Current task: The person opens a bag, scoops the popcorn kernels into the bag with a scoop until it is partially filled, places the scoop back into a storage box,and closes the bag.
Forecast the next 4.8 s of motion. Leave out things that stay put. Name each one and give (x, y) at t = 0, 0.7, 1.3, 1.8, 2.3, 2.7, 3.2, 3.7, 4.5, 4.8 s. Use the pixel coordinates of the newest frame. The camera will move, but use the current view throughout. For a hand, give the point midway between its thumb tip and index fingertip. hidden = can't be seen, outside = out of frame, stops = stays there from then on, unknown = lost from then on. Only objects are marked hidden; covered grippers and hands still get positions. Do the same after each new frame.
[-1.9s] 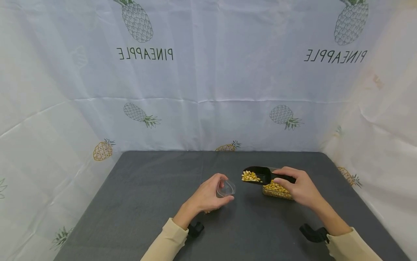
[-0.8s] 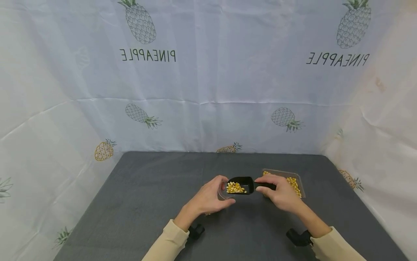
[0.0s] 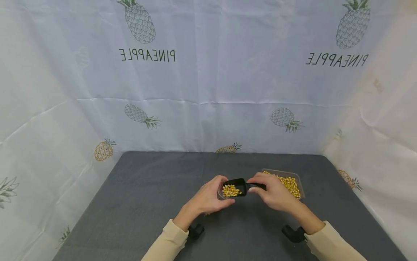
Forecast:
black plastic scoop: (241, 188) (238, 187) (239, 187) (245, 189) (256, 188) (266, 188) (278, 187) (286, 186) (298, 185) (303, 185)
right hand: (248, 190) (245, 190) (247, 191) (252, 192) (264, 190) (275, 190) (288, 190) (295, 189) (309, 189) (312, 189)

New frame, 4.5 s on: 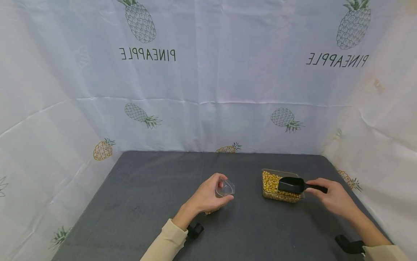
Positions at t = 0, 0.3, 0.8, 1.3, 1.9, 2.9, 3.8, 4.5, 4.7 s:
black plastic scoop: (298, 186) (303, 186) (305, 186) (302, 187) (296, 187) (287, 186) (294, 187) stops
right hand: (309, 189) (312, 189) (315, 188) (311, 190) (304, 189) (293, 190) (303, 189) stops

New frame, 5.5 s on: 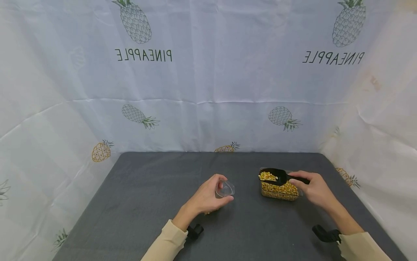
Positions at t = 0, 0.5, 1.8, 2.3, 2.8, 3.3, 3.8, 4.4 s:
black plastic scoop: (281, 177) (271, 176) (250, 183) (245, 185) (242, 186) (241, 185) (238, 185) (235, 186)
right hand: (291, 179) (282, 178) (259, 185) (253, 187) (249, 187) (248, 187) (246, 187) (242, 188)

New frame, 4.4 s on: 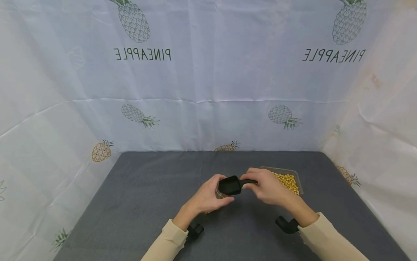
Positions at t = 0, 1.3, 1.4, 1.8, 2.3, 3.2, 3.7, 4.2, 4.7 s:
black plastic scoop: (235, 185) (262, 184) (264, 184) (275, 182) (290, 182) (298, 185) (296, 186) (290, 186) (281, 185)
right hand: (242, 187) (270, 185) (273, 185) (285, 183) (299, 185) (308, 187) (306, 188) (297, 189) (288, 188)

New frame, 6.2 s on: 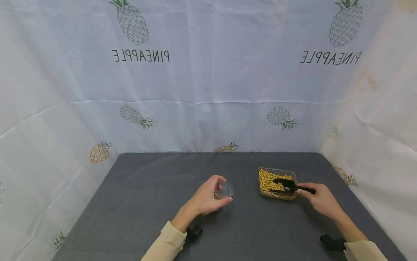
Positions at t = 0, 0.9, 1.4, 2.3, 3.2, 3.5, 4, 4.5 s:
black plastic scoop: (289, 186) (286, 182) (279, 180) (265, 181) (252, 182) (248, 183) (244, 184) (241, 186)
right hand: (299, 190) (295, 186) (289, 183) (274, 183) (261, 183) (257, 184) (252, 186) (249, 187)

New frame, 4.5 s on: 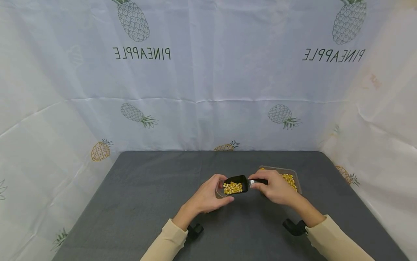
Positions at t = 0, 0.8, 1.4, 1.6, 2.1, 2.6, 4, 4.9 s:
black plastic scoop: (242, 184) (239, 184) (237, 184) (236, 185) (241, 185) (249, 185) (282, 182) (294, 183)
right hand: (250, 186) (247, 186) (244, 187) (243, 187) (249, 188) (257, 189) (291, 184) (303, 186)

